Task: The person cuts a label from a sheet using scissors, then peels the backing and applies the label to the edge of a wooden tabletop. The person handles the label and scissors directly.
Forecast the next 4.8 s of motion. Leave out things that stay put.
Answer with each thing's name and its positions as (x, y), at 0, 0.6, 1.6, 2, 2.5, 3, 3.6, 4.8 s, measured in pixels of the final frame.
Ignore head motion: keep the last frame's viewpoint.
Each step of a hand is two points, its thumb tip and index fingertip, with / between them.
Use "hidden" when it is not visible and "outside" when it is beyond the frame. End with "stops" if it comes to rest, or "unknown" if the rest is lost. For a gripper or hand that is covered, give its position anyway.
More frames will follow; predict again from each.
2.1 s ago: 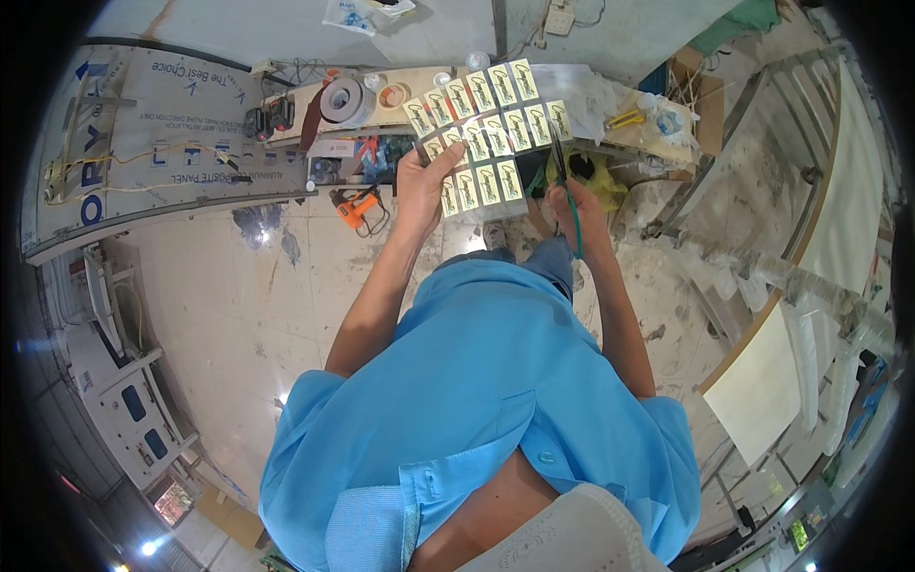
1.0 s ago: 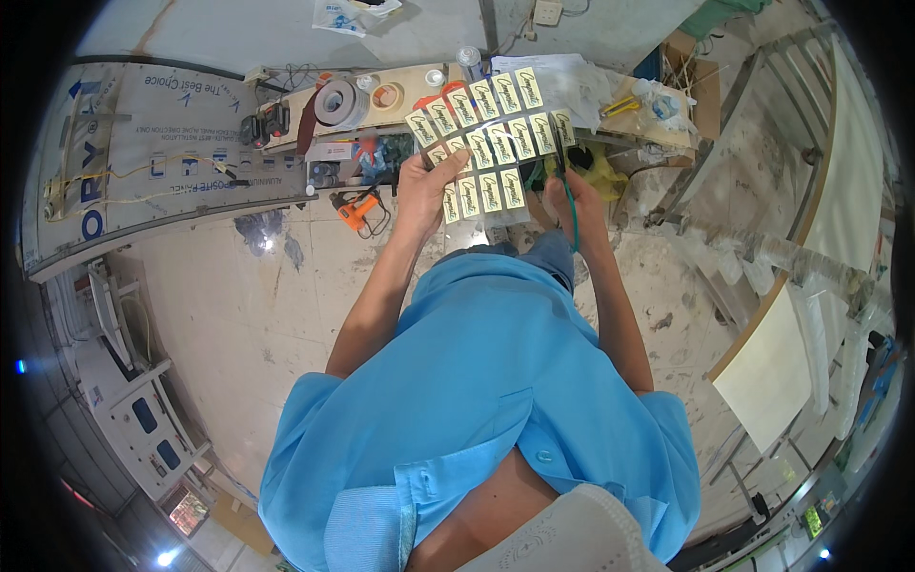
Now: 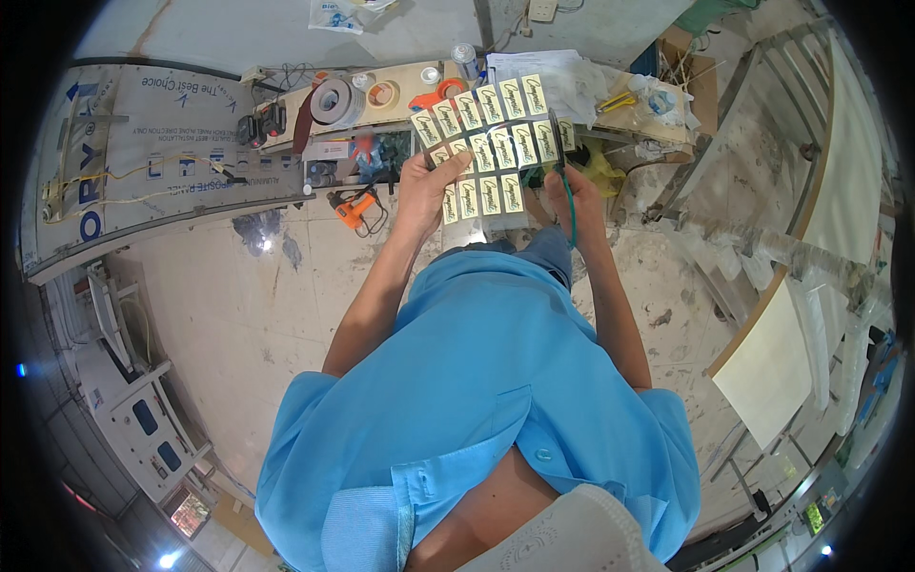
sheet of gold labels: (486, 146) (488, 151) (468, 146) (479, 122) (470, 116) (460, 96) stops
green-handled scissors: (562, 170) (562, 174) (577, 148) (571, 141) (565, 135) (569, 138) (529, 180) (556, 171)
left hand: (466, 155)/(472, 144) (468, 161)/(472, 148) (410, 112)/(450, 121) (406, 151)/(481, 136) (503, 147)/(494, 123) (488, 133)/(473, 102) stops
right hand: (548, 174)/(545, 185) (545, 176)/(546, 194) (546, 151)/(557, 160) (542, 125)/(552, 143) (532, 120)/(540, 139) (537, 140)/(531, 148) (530, 172)/(512, 199) (524, 173)/(521, 174)

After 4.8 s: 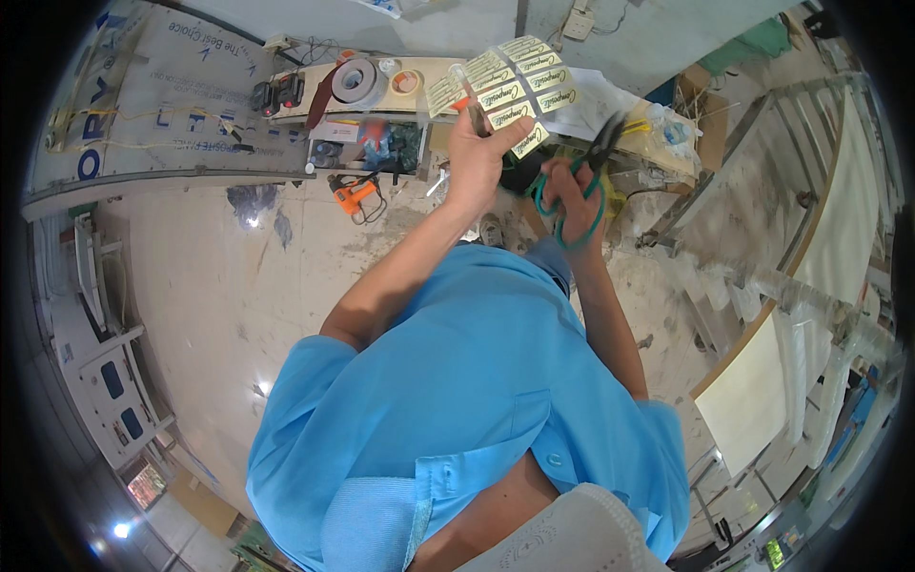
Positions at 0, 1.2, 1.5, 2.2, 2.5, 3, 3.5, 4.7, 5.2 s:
sheet of gold labels: (505, 92) (535, 123) (528, 166) (502, 227) (506, 244) (517, 211) (561, 182) (529, 139) (500, 80)
green-handled scissors: (583, 174) (645, 198) (644, 182) (575, 150) (576, 167) (608, 173) (608, 184) (608, 165) (560, 208)
single gold label: hidden (603, 182) (601, 165) (537, 151) (534, 171) (481, 157) hidden hidden hidden
left hand: (530, 122)/(514, 97) (523, 140)/(520, 137) (488, 148)/(513, 139) (499, 179)/(516, 181) (500, 158)/(512, 167) (480, 158)/(482, 148) (514, 193)/(521, 187) (522, 151)/(522, 138) (489, 92)/(499, 84)
right hand: (553, 171)/(548, 172) (618, 179)/(613, 179) (619, 166)/(616, 169) (552, 152)/(550, 155) (547, 172)/(546, 176) (582, 162)/(575, 168) (594, 163)/(584, 160) (599, 149)/(587, 154) (556, 200)/(537, 219)

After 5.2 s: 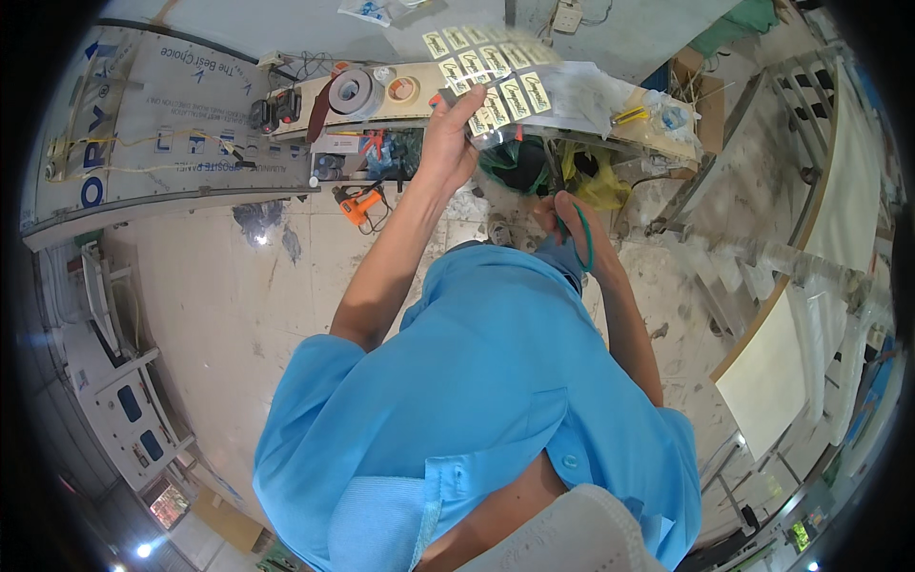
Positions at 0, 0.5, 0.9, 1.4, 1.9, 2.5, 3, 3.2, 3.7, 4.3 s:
sheet of gold labels: (493, 77) (509, 84) (511, 92) (507, 99) (504, 105) (504, 116) (511, 118) (512, 118) (517, 116) (528, 113)
left hand: (483, 89)/(493, 82) (497, 102)/(505, 93) (499, 107)/(506, 95) (499, 116)/(500, 99) (496, 124)/(496, 108) (497, 131)/(498, 118) (505, 137)/(509, 125) (506, 137)/(510, 126) (513, 142)/(514, 128) (520, 143)/(522, 131)
right hand: (560, 193)/(542, 213) (560, 183)/(540, 200) (559, 188)/(539, 202) (555, 197)/(539, 209) (553, 211)/(549, 224) (550, 219)/(548, 230) (552, 214)/(551, 233) (552, 213)/(553, 235) (556, 205)/(551, 226) (555, 194)/(553, 218)

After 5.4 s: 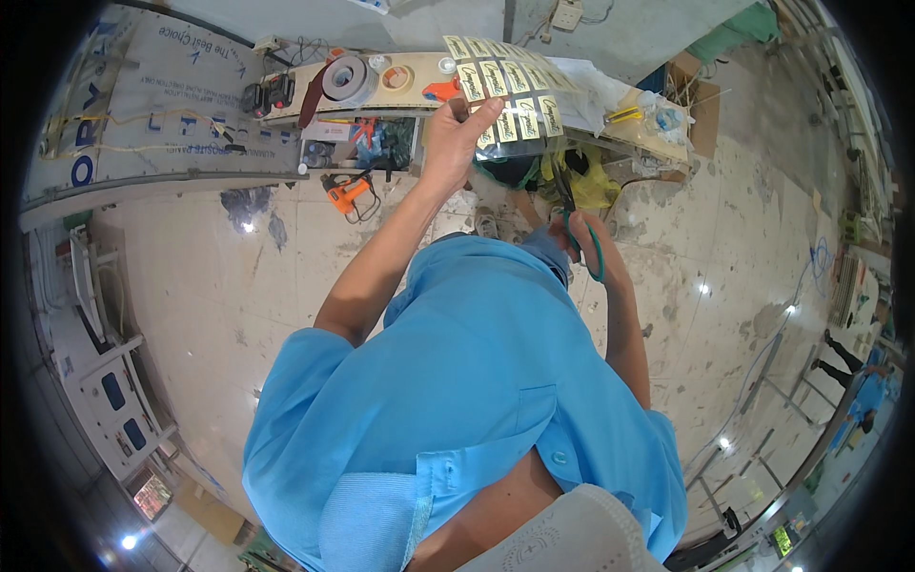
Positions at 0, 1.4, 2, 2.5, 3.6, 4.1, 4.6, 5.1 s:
sheet of gold labels: (512, 89) (563, 145) (514, 76) (531, 91) (571, 99) (564, 73) (566, 70) (543, 86)
green-handled scissors: (573, 214) (648, 120) (565, 200) (555, 175) (567, 169) (576, 133) (579, 100) (557, 101)
single gold label: hidden (493, 173) (487, 136) (499, 142) (512, 144) (528, 117) (545, 93) hidden
left hand: (497, 103)/(500, 97) (520, 138)/(528, 152) (515, 96)/(518, 94) (533, 107)/(536, 101) (546, 110)/(549, 105) (556, 91)/(551, 91) (558, 81)/(552, 86) (533, 94)/(529, 99)
right hand: (576, 210)/(556, 234) (622, 112)/(624, 107) (590, 180)/(533, 213) (569, 162)/(520, 197) (570, 164)/(536, 188) (567, 133)/(552, 164) (567, 100)/(566, 130) (553, 101)/(546, 133)

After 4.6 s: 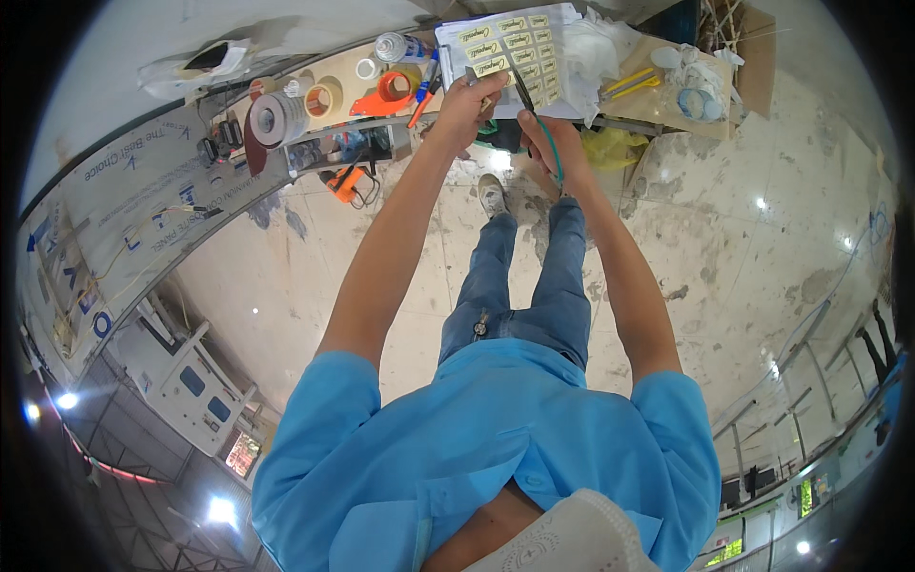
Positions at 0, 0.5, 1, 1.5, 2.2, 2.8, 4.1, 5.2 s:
sheet of gold labels: (513, 57) (495, 73) (482, 80) (478, 77) (478, 77) (478, 77) hidden hidden
green-handled scissors: (535, 117) (511, 105) (493, 109) (514, 125) (479, 85) (460, 151) hidden hidden
single gold label: (486, 104) hidden hidden hidden hidden (517, 274) hidden hidden
single gold label: hidden hidden hidden (440, 103) (478, 186) (543, 235) (562, 486) (555, 527)
left hand: (504, 78)/(497, 88) (485, 86)/(480, 96) (474, 99)/(472, 103) (438, 99)/(436, 110) (469, 184)/(473, 181) (527, 248)/(539, 229) (567, 484)/(566, 482) (555, 527)/(557, 526)
right hand: (519, 113)/(529, 150) (509, 101)/(512, 139) (490, 103)/(496, 140) (506, 123)/(522, 148) (490, 107)/(499, 100) (562, 243)/(558, 237) (562, 492)/(562, 488) (550, 526)/(550, 524)

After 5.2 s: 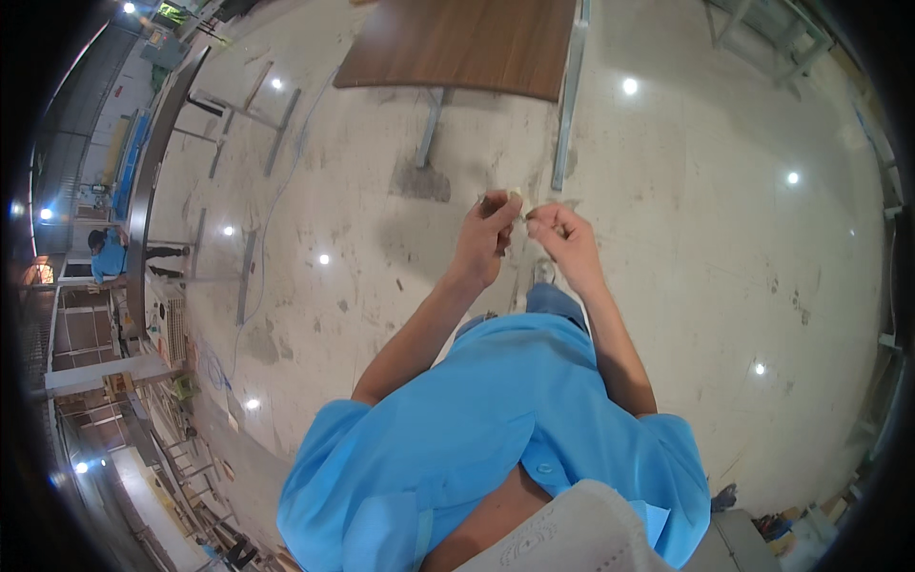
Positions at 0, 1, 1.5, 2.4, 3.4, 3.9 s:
single gold label: (516, 200) (485, 72) (397, 105) (302, 83) outside outside
left hand: (515, 204)/(510, 206) (486, 73)/(482, 79) (402, 103)/(403, 109) (301, 83)/(300, 88) outside outside
right hand: (534, 225)/(533, 226) (497, 86)/(495, 88) (457, 69)/(456, 69) (433, 59)/(444, 56) outside outside

